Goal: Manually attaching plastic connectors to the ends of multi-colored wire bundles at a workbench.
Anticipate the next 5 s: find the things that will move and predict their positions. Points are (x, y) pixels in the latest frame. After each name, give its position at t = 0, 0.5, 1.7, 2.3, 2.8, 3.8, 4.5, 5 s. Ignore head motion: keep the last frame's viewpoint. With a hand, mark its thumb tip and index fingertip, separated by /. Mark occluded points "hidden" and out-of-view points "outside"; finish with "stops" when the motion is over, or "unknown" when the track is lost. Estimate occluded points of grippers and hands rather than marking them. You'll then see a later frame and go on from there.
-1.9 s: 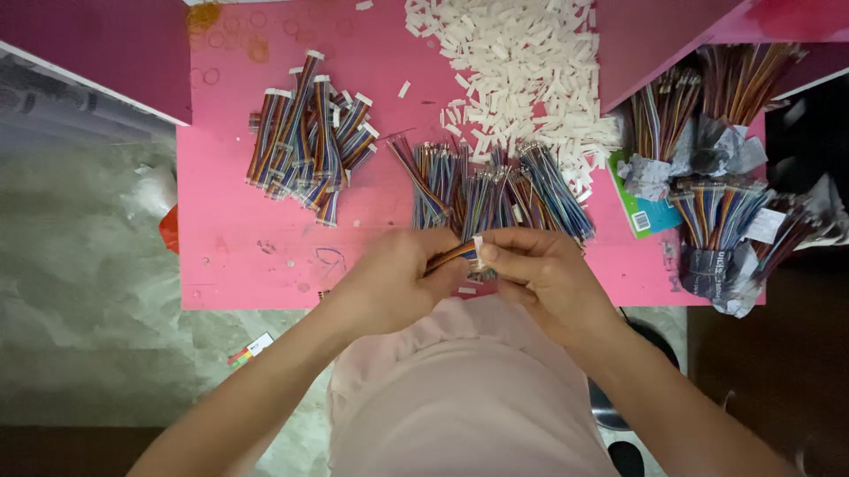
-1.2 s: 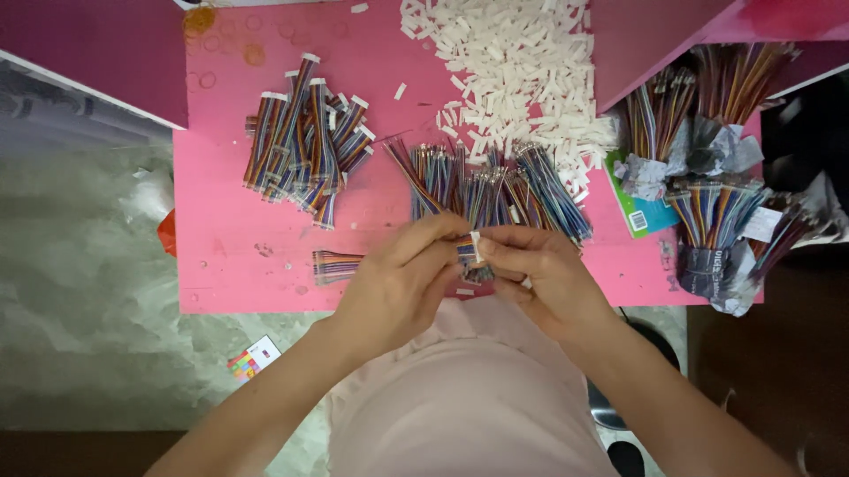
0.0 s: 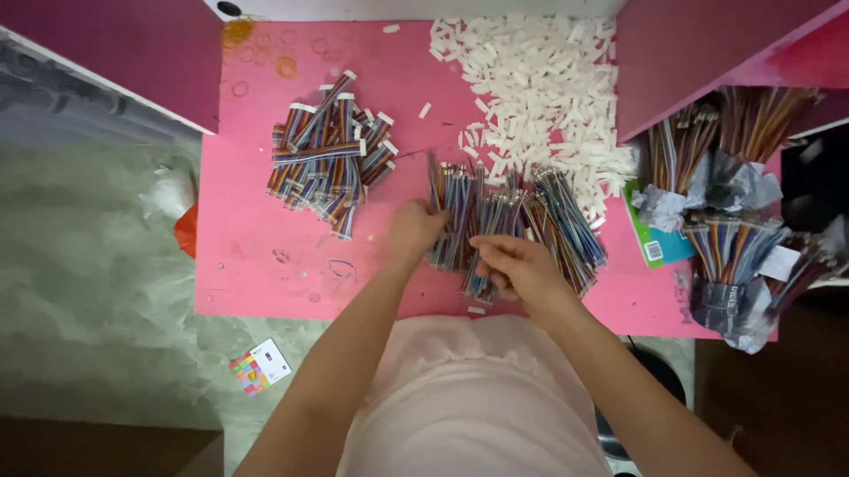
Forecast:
multicolored ribbon cable: (436, 199) (486, 187) (463, 270) (478, 299) (472, 290) (460, 289) (446, 315) (448, 316)
white plastic connector: hidden hidden hidden hidden hidden (526, 251) (510, 276) (513, 282)
left hand: (447, 212)/(430, 218) (479, 219)/(472, 228) (478, 194)/(488, 204) (509, 259)/(514, 266) (497, 253)/(511, 260) (482, 245)/(494, 249) (492, 296)/(493, 306) (490, 294)/(491, 305)
right hand: (485, 250)/(474, 246) (497, 243)/(485, 240) (509, 268)/(490, 276) (535, 215)/(543, 259) (535, 215)/(528, 270) (543, 227)/(510, 220) (526, 278)/(504, 263) (532, 283)/(502, 268)

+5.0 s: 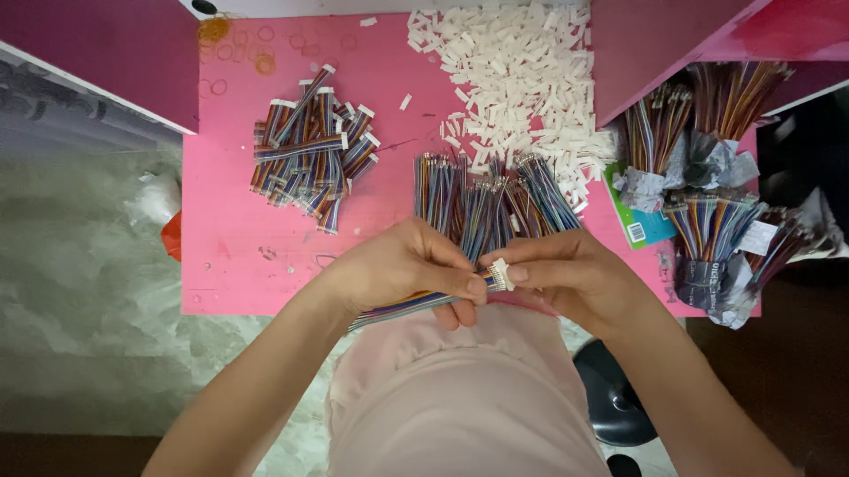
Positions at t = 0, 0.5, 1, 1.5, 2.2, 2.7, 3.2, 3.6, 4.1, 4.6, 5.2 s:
multicolored ribbon cable: (424, 301) (421, 299) (422, 299) (429, 289) (431, 272) (428, 270) (411, 247) (406, 254) (419, 260) (419, 273) (263, 108)
white plastic connector: (501, 273) (499, 273) (493, 266) (487, 271) (491, 251) (481, 251) (493, 247) (487, 248) (489, 248) (483, 253) (380, 155)
left hand: (477, 285)/(480, 296) (480, 288)/(478, 297) (479, 283)/(475, 295) (466, 282)/(460, 298) (472, 267)/(468, 286) (466, 273)/(449, 288) (455, 272)/(466, 253) (463, 281)/(464, 267) (469, 272)/(470, 260) (470, 262)/(459, 263) (410, 210)/(394, 210)
right hand: (520, 273)/(490, 259) (514, 270)/(492, 262) (503, 267)/(489, 253) (496, 276)/(487, 266) (498, 258)/(490, 255) (490, 256)/(482, 249) (501, 246)/(499, 245) (497, 248)/(493, 245) (497, 247)/(486, 245) (491, 254)/(483, 249) (528, 222)/(516, 215)

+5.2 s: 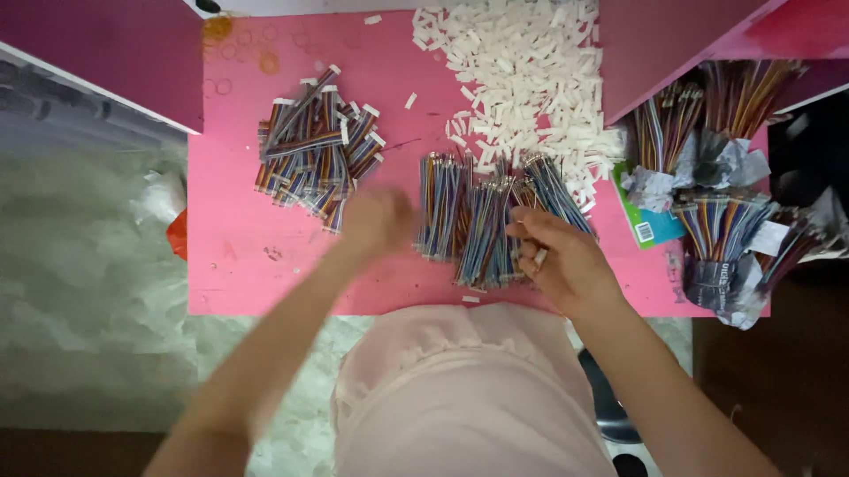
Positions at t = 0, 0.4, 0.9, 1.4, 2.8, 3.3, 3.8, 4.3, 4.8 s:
multicolored ribbon cable: hidden (444, 212) (449, 202) (441, 217) (453, 289) (452, 294) (440, 286) (434, 306) (434, 308)
white plastic connector: (386, 154) (309, 78) stops
white plastic connector: hidden hidden hidden hidden hidden hidden (521, 252) (496, 250) (498, 272)
left hand: (413, 210)/(398, 210) (430, 242)/(418, 241) (466, 259)/(470, 267) (420, 164)/(441, 165) (488, 247)/(494, 252) (489, 247)/(498, 251) (474, 239)/(483, 250) (478, 277)/(488, 279) (481, 280)/(493, 284)
right hand: (532, 222)/(519, 215) (496, 243)/(483, 240) (483, 258)/(475, 267) (476, 283)/(467, 291) (506, 213)/(486, 233) (515, 213)/(523, 256) (526, 223)/(503, 196) (512, 254)/(490, 241) (516, 258)/(488, 262)

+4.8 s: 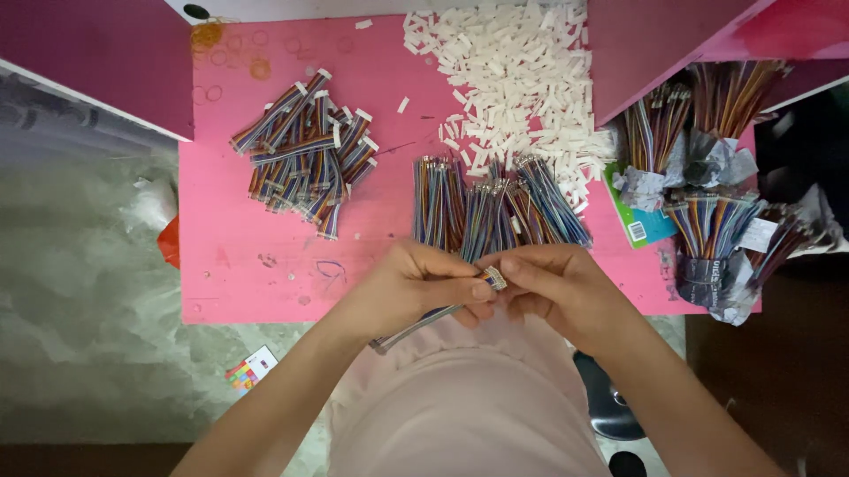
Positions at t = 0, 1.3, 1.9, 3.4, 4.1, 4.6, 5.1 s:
multicolored ribbon cable: (432, 315) (413, 309) (405, 310) (421, 298) (430, 284) (423, 254) (303, 146)
white plastic connector: (496, 277) (496, 284) (493, 287) (485, 282) (484, 274) (465, 249) (340, 119)
left hand: (478, 287)/(491, 291) (481, 297)/(474, 308) (477, 295)/(475, 307) (470, 293)/(461, 309) (470, 281)/(467, 296) (455, 257)/(447, 255) (366, 151)/(355, 119)
right hand: (514, 263)/(485, 267) (516, 280)/(495, 264) (507, 288)/(492, 277) (493, 285)/(486, 281) (495, 272)/(489, 271) (476, 246)/(467, 242) (487, 107)/(477, 69)

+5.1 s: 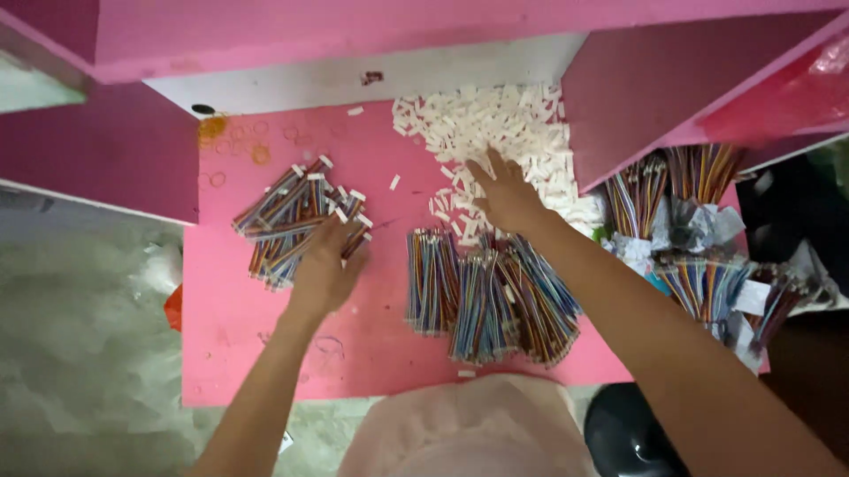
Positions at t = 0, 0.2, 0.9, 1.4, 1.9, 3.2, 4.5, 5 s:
multicolored ribbon cable: hidden hidden hidden (438, 288) (448, 261) (448, 371) (436, 391) (436, 376)
handful of white plastic connectors: (511, 166) (501, 166) (512, 159) (547, 212) (521, 326) (528, 343) (525, 336) (518, 351)
left hand: (364, 251)/(354, 223) (369, 273)/(360, 245) (435, 324)/(422, 324) (436, 319)/(428, 314) (471, 331)/(475, 307) (478, 333)/(489, 336) (475, 344)/(486, 348) (471, 331)/(485, 332)
right hand: (479, 200)/(467, 165) (461, 209)/(458, 167) (511, 146)/(505, 142) (556, 183)/(546, 169) (503, 288)/(479, 301) (507, 292)/(513, 336) (485, 310)/(470, 313) (495, 305)/(485, 322)

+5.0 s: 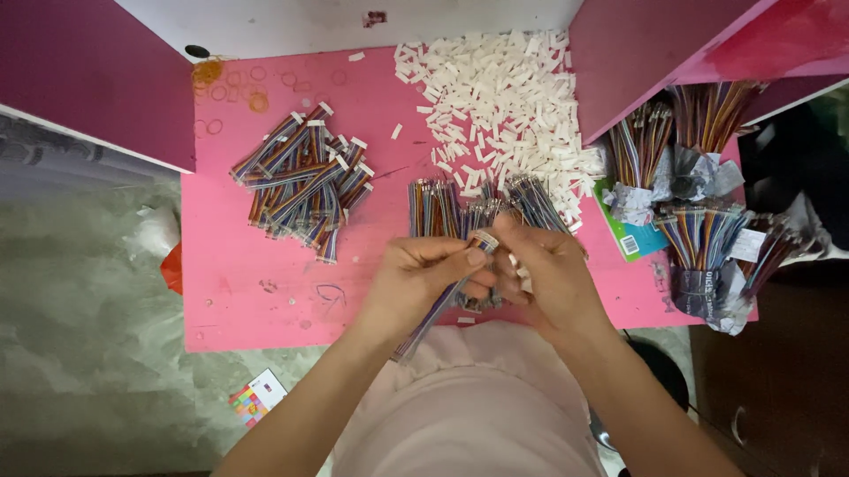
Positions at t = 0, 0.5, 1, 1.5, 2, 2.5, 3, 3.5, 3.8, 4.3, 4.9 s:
multicolored ribbon cable: (442, 299) (438, 314) (418, 311) (412, 305) (405, 304) (405, 305) (420, 293) (428, 284) (426, 284) (321, 176) (323, 190)
white plastic connector: hidden (511, 284) (485, 273) (488, 274) (485, 274) (482, 274) (480, 271) (474, 268) (475, 266) (405, 207) (328, 143)
handful of white plastic connectors: (521, 274) (519, 296) (528, 297) (539, 295) (542, 299) (535, 287) (528, 274) (520, 273) (524, 290) (537, 280) (493, 317)
left hand: (476, 253)/(490, 257) (477, 281)/(490, 283) (470, 288)/(479, 295) (464, 287)/(470, 296) (462, 286)/(468, 297) (467, 292)/(467, 300) (466, 289)/(472, 301) (465, 283)/(449, 302) (458, 287)/(440, 298) (372, 196)/(364, 171) (435, 268)/(423, 271)
right hand: (500, 229)/(489, 249) (502, 254)/(488, 247) (500, 266)/(485, 268) (501, 267)/(484, 267) (499, 273)/(484, 266) (494, 277)/(483, 271) (487, 278)/(481, 277) (480, 276)/(476, 275) (484, 265)/(479, 266) (520, 238)/(510, 239) (453, 268)/(447, 294)

